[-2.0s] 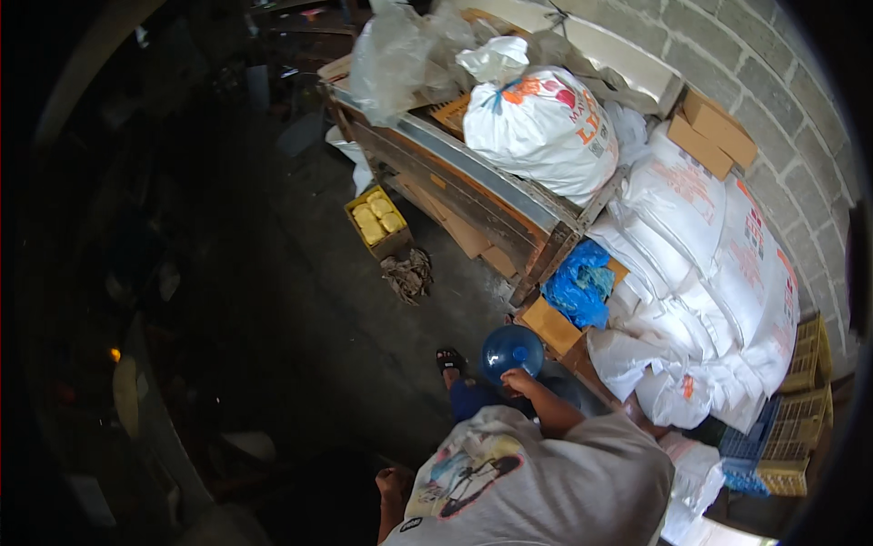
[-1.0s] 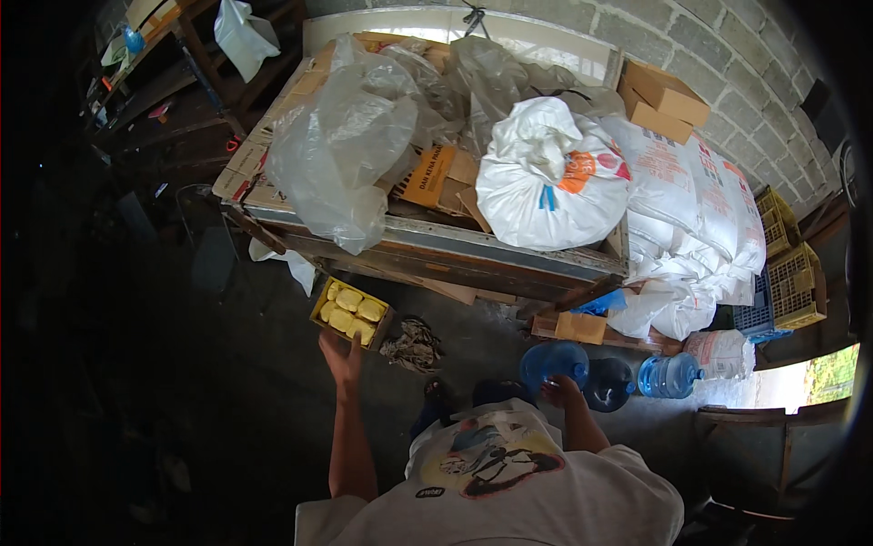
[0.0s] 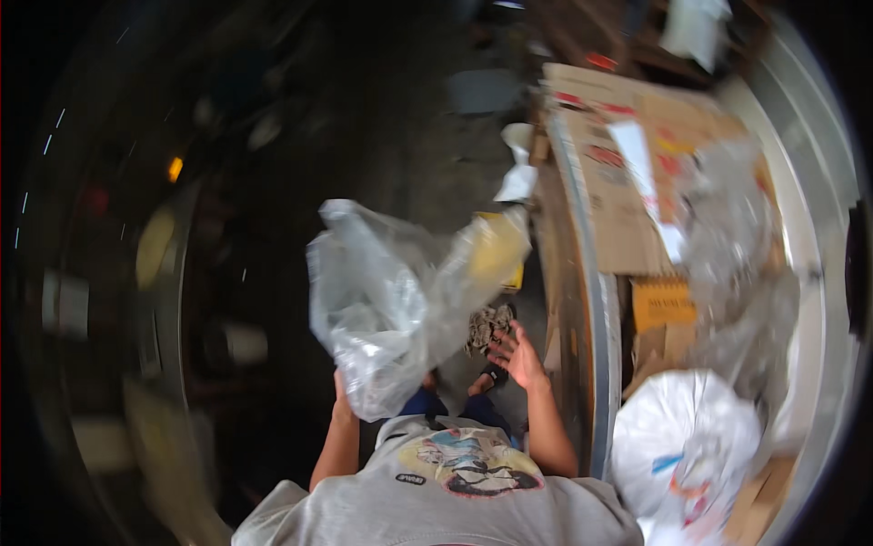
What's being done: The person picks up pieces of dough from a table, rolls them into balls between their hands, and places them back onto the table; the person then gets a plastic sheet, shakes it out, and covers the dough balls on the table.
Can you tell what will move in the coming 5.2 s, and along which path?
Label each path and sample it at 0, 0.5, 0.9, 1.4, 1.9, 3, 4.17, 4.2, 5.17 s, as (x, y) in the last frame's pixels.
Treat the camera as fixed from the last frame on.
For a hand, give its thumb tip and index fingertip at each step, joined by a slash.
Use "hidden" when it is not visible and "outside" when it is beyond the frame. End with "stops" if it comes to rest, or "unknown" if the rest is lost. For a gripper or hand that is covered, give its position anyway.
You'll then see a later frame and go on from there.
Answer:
clear plastic sheet: (396, 303) (427, 361) (429, 400) (405, 537) outside hidden hidden hidden hidden
left hand: (352, 353)/(369, 346) (393, 376)/(406, 373) (437, 439)/(447, 445) (485, 527)/(489, 518) (452, 545)/outside outside unknown
right hand: (520, 332)/(506, 326) (475, 303)/(476, 281) (430, 314)/(426, 310) (335, 503)/(333, 503) outside unknown

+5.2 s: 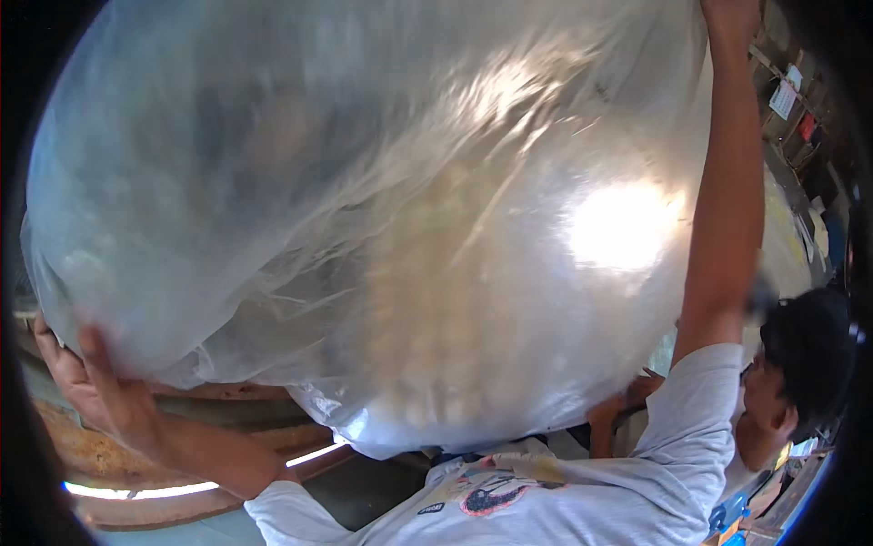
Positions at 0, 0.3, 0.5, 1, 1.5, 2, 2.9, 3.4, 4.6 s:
clear plastic sheet: (382, 218) (398, 180) (413, 156) (420, 230) (427, 272) (412, 277) (400, 246) (430, 209) (459, 303)
left hand: (80, 325)/(77, 298) (198, 208)/(158, 205) (254, 166)/(226, 159) (325, 207)/(296, 191) (317, 318)/(312, 318) (300, 299)/(307, 300) (298, 241)/(298, 234) (315, 284)/(313, 289) (347, 387)/(319, 373)

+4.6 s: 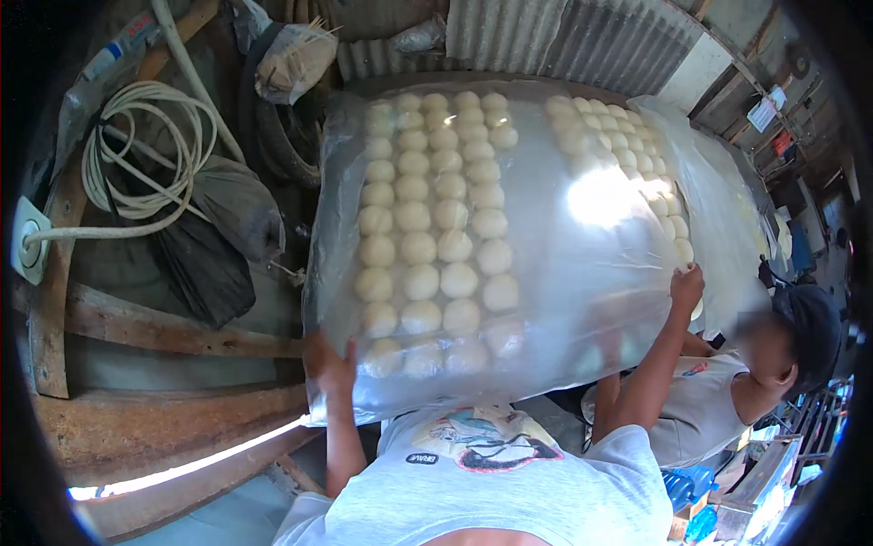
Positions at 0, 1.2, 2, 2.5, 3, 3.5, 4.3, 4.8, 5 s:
clear plastic sheet: (491, 253) (506, 204) (448, 216) (433, 236) (442, 236) (433, 224) (428, 238) (424, 249) (424, 249)
left hand: (351, 348)/(318, 333) (358, 137)/(342, 133) (529, 129)/(519, 108) (402, 165)/(387, 161) (434, 153)/(421, 145) (410, 100)/(397, 104) unknown
right hand: (681, 268)/(686, 264) (709, 300)/(708, 302) (505, 306)/(492, 260) (465, 384)/(466, 348) (486, 374)/(498, 356) (514, 401)/(508, 411) (499, 402)/(492, 413) (526, 441)/(522, 443) (524, 448)/(519, 449)

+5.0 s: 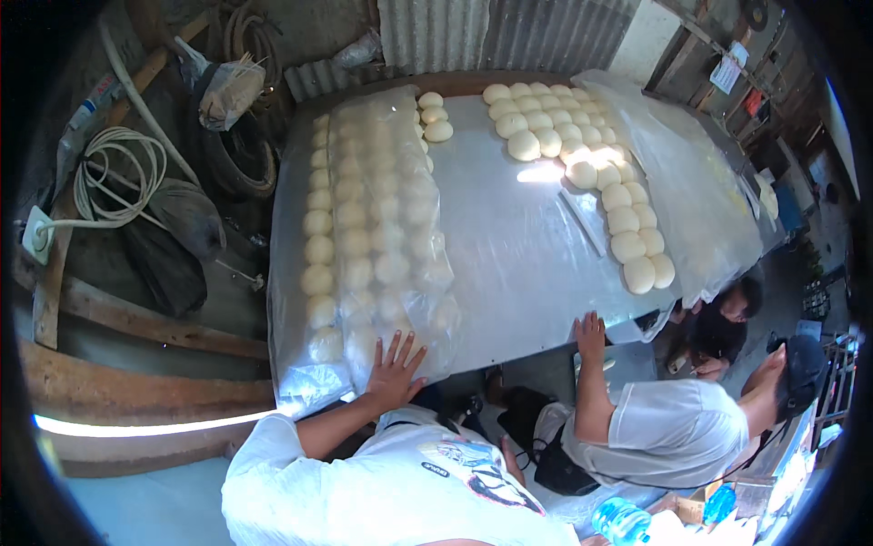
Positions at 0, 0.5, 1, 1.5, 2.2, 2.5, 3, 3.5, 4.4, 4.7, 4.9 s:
left hand: (423, 380)/(425, 347) (437, 388)/(438, 364) (433, 373)/(436, 362) (449, 274)/(445, 256) (426, 301)/(418, 272) unknown
right hand: (499, 441)/(495, 442) (502, 465)/(503, 461) (534, 457)/(528, 456) (470, 315)/(467, 326) (507, 416)/(499, 422) (511, 492)/(512, 488) (521, 453)/(522, 455) (525, 464)/(525, 469) (552, 485)/(544, 488) (574, 484)/(563, 489) (590, 486)/(578, 490)

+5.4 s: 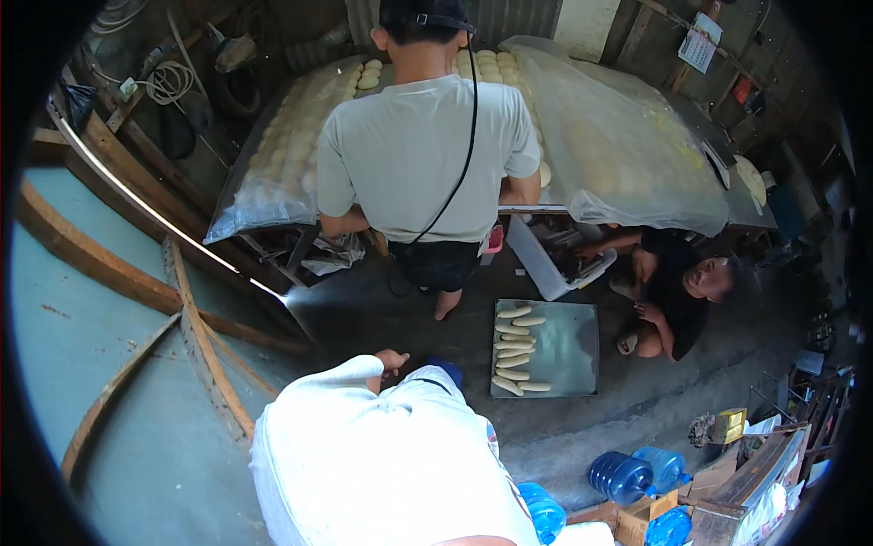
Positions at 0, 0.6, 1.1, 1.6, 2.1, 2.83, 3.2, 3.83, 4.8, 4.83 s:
left hand: (410, 353)/(396, 372) (371, 339)/(365, 342) (345, 148)/(337, 125) (343, 307)/(344, 309) (342, 320)/(337, 318) (353, 324)/(351, 323) (369, 307)/(368, 316) (372, 307)/(369, 319) (550, 378)/(539, 379) (562, 382)/(551, 382)
right hand: (510, 455)/(500, 456) (529, 443)/(521, 443) (500, 392)/(494, 395) (476, 390)/(471, 393) (479, 403)/(482, 406) (481, 420)/(486, 426) (486, 424)/(488, 428) outside unknown

